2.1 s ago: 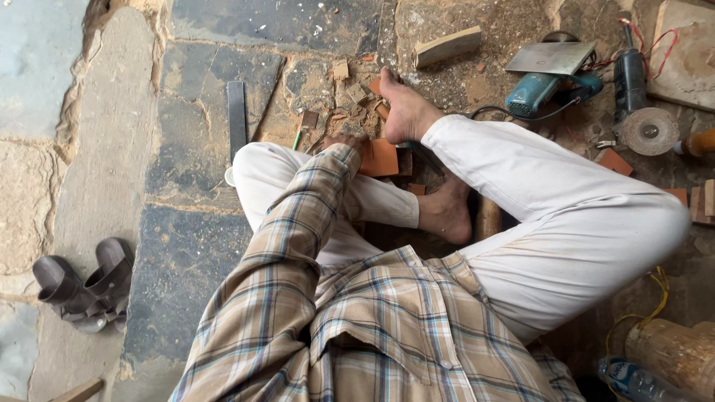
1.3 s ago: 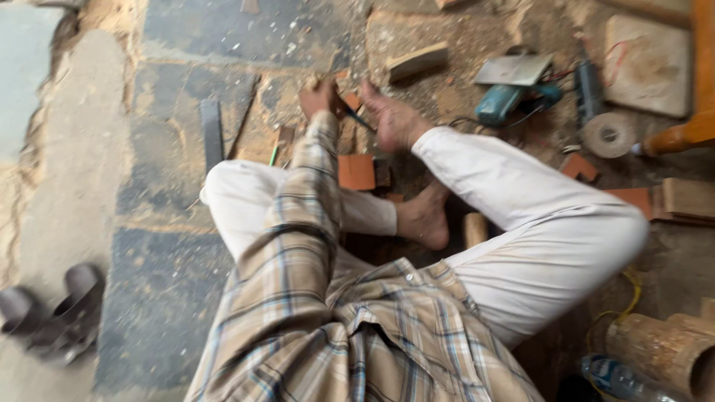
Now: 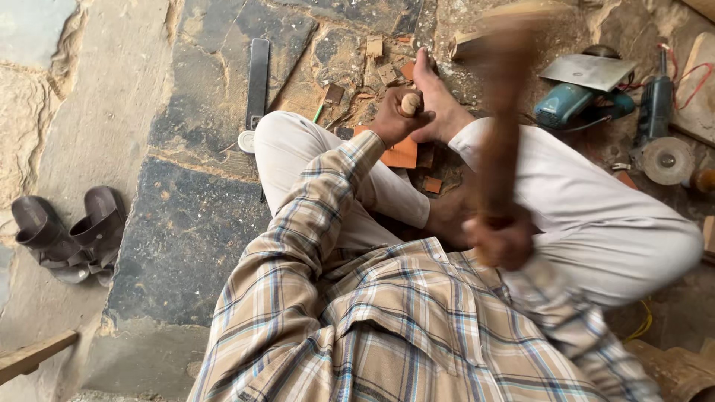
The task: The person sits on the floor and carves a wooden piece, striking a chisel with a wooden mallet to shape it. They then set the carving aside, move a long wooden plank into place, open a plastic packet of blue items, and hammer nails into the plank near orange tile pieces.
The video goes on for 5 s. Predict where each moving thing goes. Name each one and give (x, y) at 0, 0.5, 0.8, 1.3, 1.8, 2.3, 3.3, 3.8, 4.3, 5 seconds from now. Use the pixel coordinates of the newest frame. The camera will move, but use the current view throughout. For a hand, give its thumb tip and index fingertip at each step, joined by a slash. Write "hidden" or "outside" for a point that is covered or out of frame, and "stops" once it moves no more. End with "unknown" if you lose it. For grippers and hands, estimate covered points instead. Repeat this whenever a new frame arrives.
wooden mallet: (503, 128) (498, 134) (633, 172) (455, 170) (509, 161) (628, 212) (474, 168) (473, 165) (484, 163) (454, 164)
wooden-handled chisel: (410, 105) (416, 115) (417, 116) (398, 105) (405, 107) (414, 125) (408, 123) (396, 106) (399, 109) (390, 113)
left hand: (431, 117)/(414, 116) (437, 130)/(417, 127) (433, 136)/(416, 128) (423, 121)/(418, 111) (421, 124)/(413, 114) (425, 139)/(412, 136) (419, 127)/(408, 105) (413, 120)/(401, 117) (414, 126)/(404, 123) (408, 125)/(398, 94)
right hand: (418, 173)/(435, 116) (462, 228)/(463, 229) (523, 202)/(531, 186) (420, 154)/(428, 153) (471, 252)/(477, 257) (543, 225)/(521, 220) (458, 254)/(462, 252) (458, 252)/(462, 252) (463, 251)/(467, 252) (407, 131)/(433, 96)

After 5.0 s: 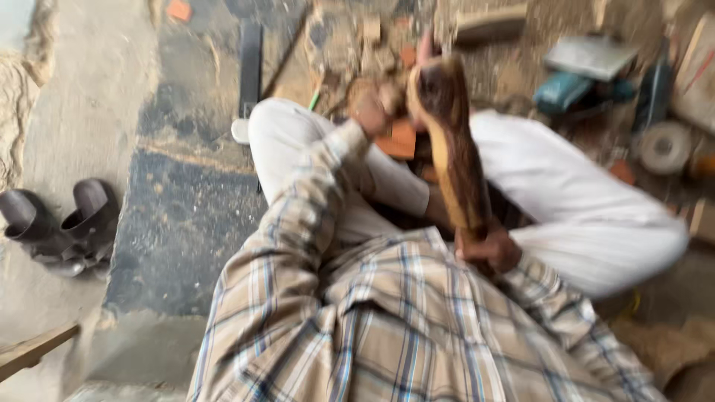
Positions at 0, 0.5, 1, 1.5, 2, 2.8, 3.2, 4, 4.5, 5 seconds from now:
wooden mallet: (455, 154) (485, 155) (629, 170) (457, 140) (554, 130) (599, 138) (606, 184) (655, 189) (472, 132) (495, 142)
wooden-handled chisel: (389, 99) (397, 92) (401, 93) (382, 88) (406, 106) (420, 105) (419, 110) (417, 112) (433, 103) (383, 96)
left hand: (407, 112)/(398, 80) (415, 112)/(402, 108) (417, 111)/(410, 94) (404, 100)/(399, 86) (417, 122)/(405, 118) (431, 117)/(419, 113) (431, 127)/(419, 122) (428, 130)/(423, 123) (442, 107)/(440, 101) (415, 107)/(403, 102)
right hand: (407, 120)/(434, 84) (470, 255)/(473, 251) (519, 235)/(526, 235) (451, 238)/(458, 240) (485, 246)/(489, 246) (440, 180)/(463, 132) (388, 100)/(433, 25) (382, 110)/(426, 37) (466, 237)/(468, 234) (465, 246)/(468, 241)

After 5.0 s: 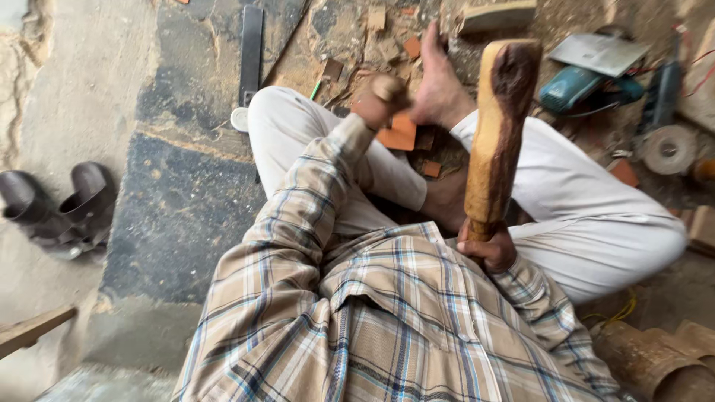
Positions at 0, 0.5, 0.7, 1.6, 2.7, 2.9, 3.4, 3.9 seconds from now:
wooden mallet: (497, 140) (497, 137) (499, 138) (453, 146) (505, 137) (621, 129) (424, 154) (501, 137)
wooden-handled chisel: (385, 89) (390, 85) (402, 90) (407, 105) (384, 83) (407, 95) (395, 90) (383, 86)
left hand: (417, 101)/(405, 96) (415, 99)/(405, 85) (419, 99)/(404, 81) (420, 118)/(414, 91) (410, 101)/(395, 98) (425, 108)/(412, 85) (408, 109)/(405, 88) (423, 108)/(411, 96)
right hand: (462, 243)/(465, 239) (462, 237)/(465, 233) (463, 235)/(465, 228) (421, 172)/(440, 141) (471, 242)/(475, 237) (421, 162)/(465, 106) (397, 120)/(437, 67) (466, 235)/(470, 231)

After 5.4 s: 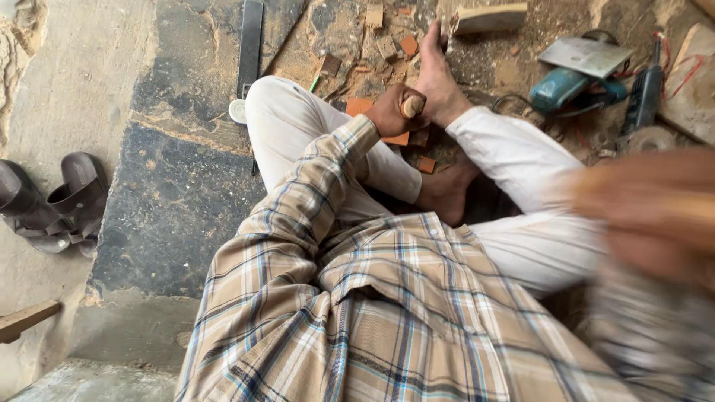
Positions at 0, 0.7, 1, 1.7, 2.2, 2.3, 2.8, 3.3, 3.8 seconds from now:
wooden mallet: (654, 199) (520, 132) (516, 141) (519, 137) (534, 138) (537, 135) (574, 120) (675, 203) (454, 135)
wooden-handled chisel: (412, 107) (397, 91) (380, 88) (389, 87) (367, 77) (400, 105) (384, 77) (408, 93) (401, 94)
left hand: (425, 120)/(408, 115) (413, 99)/(401, 85) (405, 98)/(393, 93) (407, 99)/(402, 93) (406, 99)/(395, 94) (413, 106)/(400, 99) (414, 90)/(398, 86) (429, 102)/(412, 92) (426, 107)/(418, 79)
right hand: (387, 98)/(437, 21) (475, 241)/(476, 236) (473, 248)/(474, 244) (464, 245)/(466, 242) (478, 245)/(479, 242) (476, 240)/(480, 232) (410, 100)/(450, 22) (397, 106)/(444, 21) (450, 211)/(457, 193)

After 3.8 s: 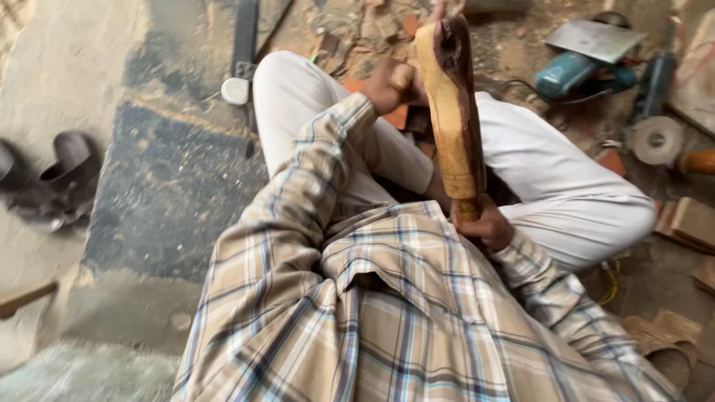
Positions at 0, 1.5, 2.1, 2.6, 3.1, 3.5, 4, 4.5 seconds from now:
wooden mallet: (454, 121) (436, 132) (499, 124) (513, 101) (677, 185) (454, 116) (505, 126) (548, 97)
wooden-handled chisel: (401, 77) (397, 92) (398, 74) (386, 57) (413, 90) (407, 65) (380, 65) (382, 58)
left hand: (426, 91)/(418, 62) (423, 101)/(428, 76) (421, 101)/(406, 94) (410, 70)/(396, 59) (425, 111)/(412, 96) (424, 85)/(420, 63) (414, 75)/(405, 68) (406, 77)/(388, 72)
right hand: (447, 199)/(454, 181) (393, 92)/(429, 38) (470, 225)/(468, 219) (470, 223)/(473, 219) (383, 75)/outside (459, 228)/(463, 219) (394, 87)/(440, 29) (403, 75)/outside

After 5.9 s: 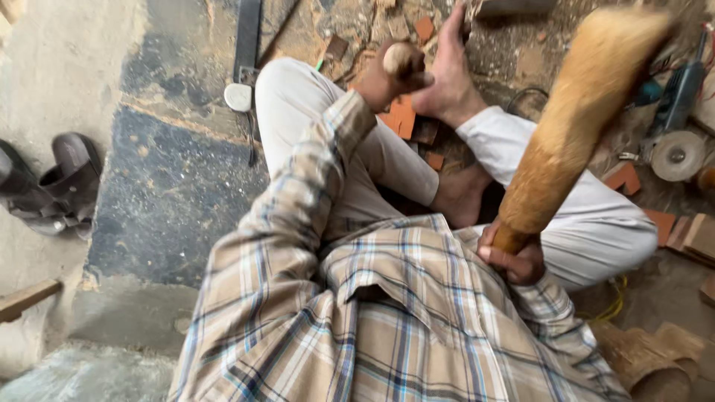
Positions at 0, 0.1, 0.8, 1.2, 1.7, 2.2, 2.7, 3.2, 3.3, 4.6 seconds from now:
wooden mallet: (570, 132) (613, 118) (429, 154) (524, 131) (510, 135) (524, 129) (592, 121) (676, 238) (439, 150) (653, 138)
wooden-handled chisel: (399, 60) (400, 65) (417, 79) (428, 88) (413, 163) (359, 62) (376, 62) (417, 101) (415, 98) (403, 72)
left hand: (424, 86)/(414, 63) (427, 83)/(413, 61) (434, 105)/(424, 85) (450, 103)/(441, 81) (436, 171)/(427, 162) (394, 63)/(378, 68) (408, 64)/(393, 53) (435, 118)/(423, 107) (436, 115)/(428, 97) (429, 90)/(408, 71)
right hand: (483, 251)/(488, 237) (463, 204)/(482, 173) (394, 68)/outside (481, 244)/(484, 238) (478, 246)/(478, 240) (476, 249)/(478, 241) (482, 237)/(485, 211) (391, 84)/outside (413, 121)/(451, 72) (437, 172)/(482, 110)

